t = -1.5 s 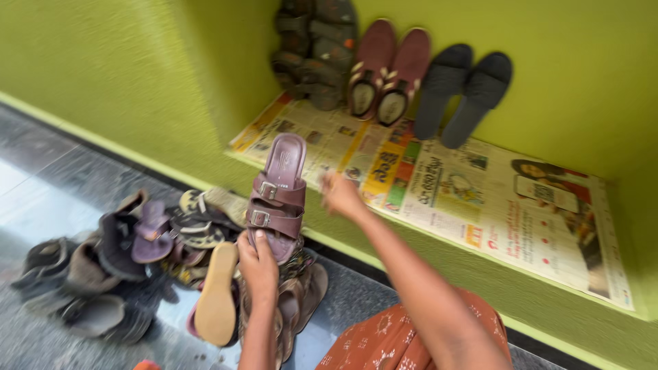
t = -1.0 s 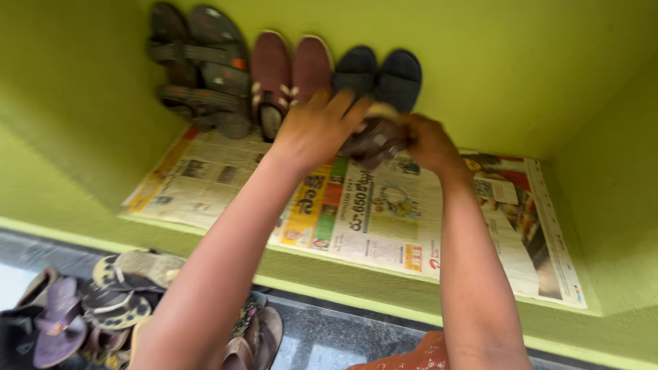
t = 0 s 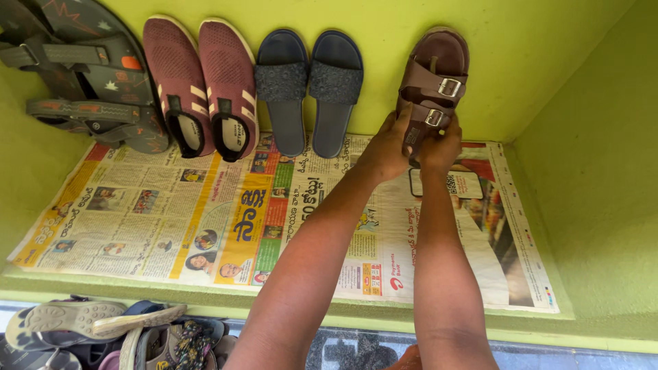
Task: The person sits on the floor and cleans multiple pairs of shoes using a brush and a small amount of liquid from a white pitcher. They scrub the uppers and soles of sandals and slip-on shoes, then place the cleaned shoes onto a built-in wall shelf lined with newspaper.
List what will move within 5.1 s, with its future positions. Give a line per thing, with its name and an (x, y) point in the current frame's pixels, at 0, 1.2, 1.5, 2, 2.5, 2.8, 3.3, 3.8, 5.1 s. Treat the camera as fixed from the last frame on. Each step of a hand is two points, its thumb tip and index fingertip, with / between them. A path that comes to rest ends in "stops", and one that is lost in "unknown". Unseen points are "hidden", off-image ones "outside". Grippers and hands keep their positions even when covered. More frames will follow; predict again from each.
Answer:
brown two-buckle sandal: (433, 92) (447, 92) (241, 279) stops
brown two-buckle sandal: hidden hidden hidden hidden outside outside outside outside (37, 352)
dark patterned cleaning cloth: (191, 344) (191, 344) (191, 344) (138, 341) (77, 337) outside (86, 369) outside outside
left hand: (407, 148)/(407, 100) (411, 151)/(416, 103) (234, 222)/(231, 199) outside outside outside outside outside outside
right hand: (438, 131)/(451, 110) (471, 114)/(501, 71) (219, 175)/(189, 164) (186, 369)/(187, 319) (93, 320)/(86, 314) (76, 354)/(70, 349) (102, 349)/(99, 346) (9, 354)/(16, 332) outside

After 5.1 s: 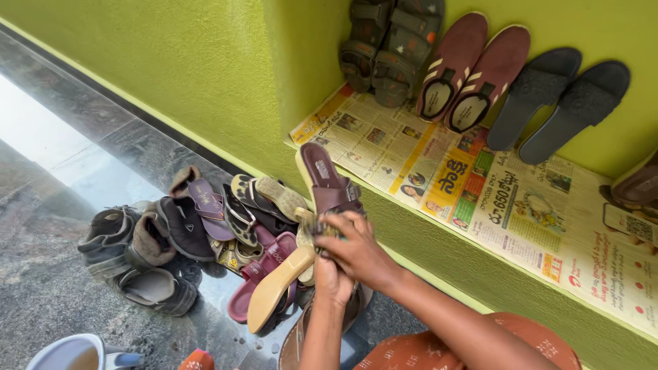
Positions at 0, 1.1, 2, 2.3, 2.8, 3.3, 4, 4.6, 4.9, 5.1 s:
brown two-buckle sandal: (330, 193) (340, 208) (388, 223) (372, 222) (379, 232) (353, 218) (348, 208) (317, 219) (324, 220) (329, 217)
dark patterned cleaning cloth: (323, 228) (342, 227) (420, 156) (389, 219) (388, 186) (391, 216) (357, 208) (354, 248) (352, 235) (354, 245)
left hand: (325, 231)/(342, 218) (330, 237)/(331, 221) (370, 248)/(369, 228) (344, 240)/(355, 224) (346, 244)/(366, 232) (324, 236)/(356, 229) (325, 231)/(339, 219) (301, 238)/(306, 223) (307, 238)/(328, 223) (308, 238)/(317, 225)
right hand: (334, 258)/(325, 244) (343, 244)/(341, 228) (422, 155)/(426, 148) (383, 231)/(379, 221) (383, 198)/(380, 190) (380, 212)/(386, 206) (357, 230)/(351, 218) (352, 251)/(357, 235) (351, 254)/(360, 234) (360, 273)/(344, 246)

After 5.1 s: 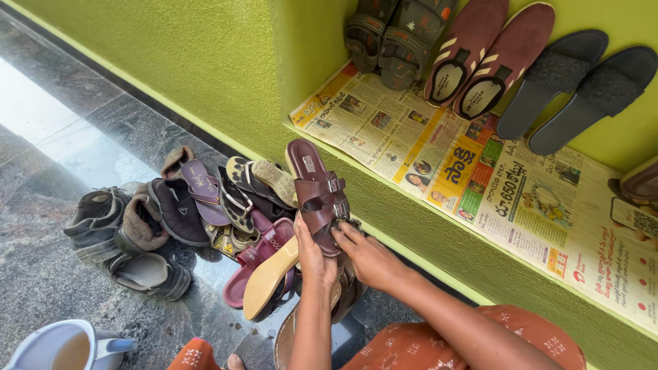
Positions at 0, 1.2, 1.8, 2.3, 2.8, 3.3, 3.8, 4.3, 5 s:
brown two-buckle sandal: (642, 183) (642, 183) (642, 183) (642, 183) (642, 183) (642, 183) (642, 183) (642, 183) outside
brown two-buckle sandal: (319, 197) (358, 198) (361, 191) (325, 185) (352, 192) (271, 193) (578, 120) (648, 115) outside
dark patterned cleaning cloth: (345, 227) (412, 205) (345, 181) (324, 232) (384, 136) (323, 233) hidden hidden hidden
left hand: (297, 221)/(306, 206) (320, 216)/(271, 198) (323, 221)/(340, 204) (290, 218)/(312, 202) (323, 226)/(335, 210) (284, 220)/(273, 203) (550, 207)/(550, 165) (646, 140)/outside (651, 127)/(650, 93)
right hand: (352, 256)/(335, 229) (402, 199)/(398, 189) (344, 202)/(340, 179) (337, 248)/(320, 227) (391, 144)/(387, 126) (322, 239)/(327, 212) (546, 185)/(531, 175) (617, 162)/(620, 153) (646, 159)/outside

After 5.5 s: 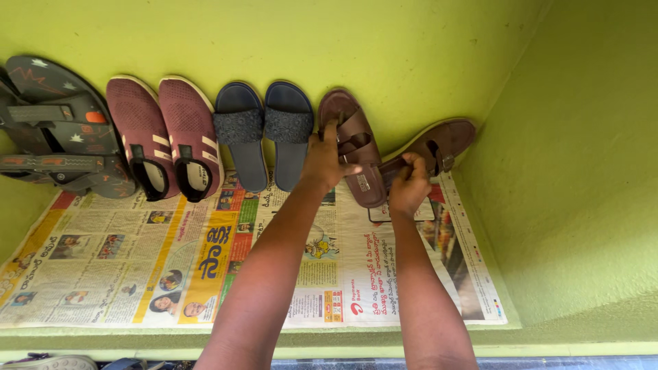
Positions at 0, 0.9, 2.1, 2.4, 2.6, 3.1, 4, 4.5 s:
brown two-buckle sandal: (432, 150) (395, 129) (395, 131) (396, 126) (393, 128) (393, 130) (426, 154) (414, 127)
brown two-buckle sandal: (353, 146) (346, 127) (346, 126) (346, 124) (343, 126) (340, 131) stops
left hand: (360, 169)/(331, 118) (325, 148)/(339, 103) (325, 154)/(338, 104) (329, 157)/(337, 103) (331, 156)/(335, 104) (304, 174)/(316, 122) (372, 220)/(368, 187) (406, 202)/(382, 159)
right hand: (407, 168)/(405, 157) (379, 172)/(375, 171) (396, 150)/(422, 134) (391, 142)/(427, 122) (389, 148)/(423, 129) (398, 145)/(438, 117) (418, 176)/(444, 168) (417, 156)/(444, 129)

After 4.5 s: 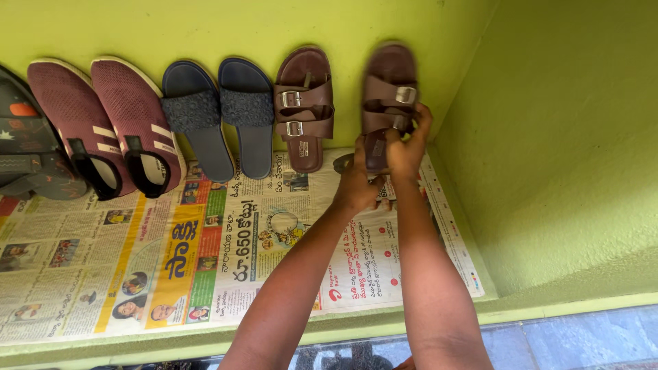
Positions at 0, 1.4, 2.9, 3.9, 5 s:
brown two-buckle sandal: (389, 103) (365, 128) stops
dark patterned cleaning cloth: hidden hidden (113, 369) outside outside
left hand: (382, 180)/(356, 138) (318, 180)/(303, 149) outside outside outside
right hand: (392, 133)/(417, 103) (382, 121)/(401, 73) outside/(110, 365) outside outside

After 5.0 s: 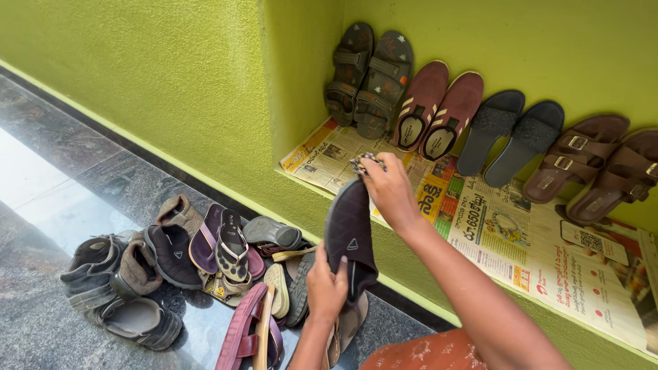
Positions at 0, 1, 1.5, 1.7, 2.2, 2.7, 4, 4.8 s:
dark patterned cleaning cloth: (365, 162) (341, 192) (331, 205) (315, 261) (325, 238) (320, 223) (332, 231) (324, 199)
dark purple slip-on shoe: (351, 236) (340, 232) (333, 251) (315, 243) (319, 248) (309, 246) (288, 244) (300, 233)
left hand: (343, 260)/(325, 239) (325, 267)/(312, 239) (316, 243)/(317, 236) (293, 244)/(303, 248) (294, 249)/(305, 257) (282, 251)/(297, 251) (293, 248)/(281, 237) (290, 233)/(276, 225)
right hand: (361, 178)/(360, 167) (319, 238)/(319, 232) (342, 221)/(331, 206) (324, 274)/(316, 264) (339, 264)/(327, 254) (323, 241)/(325, 227) (324, 243)/(340, 237) (325, 196)/(322, 188)

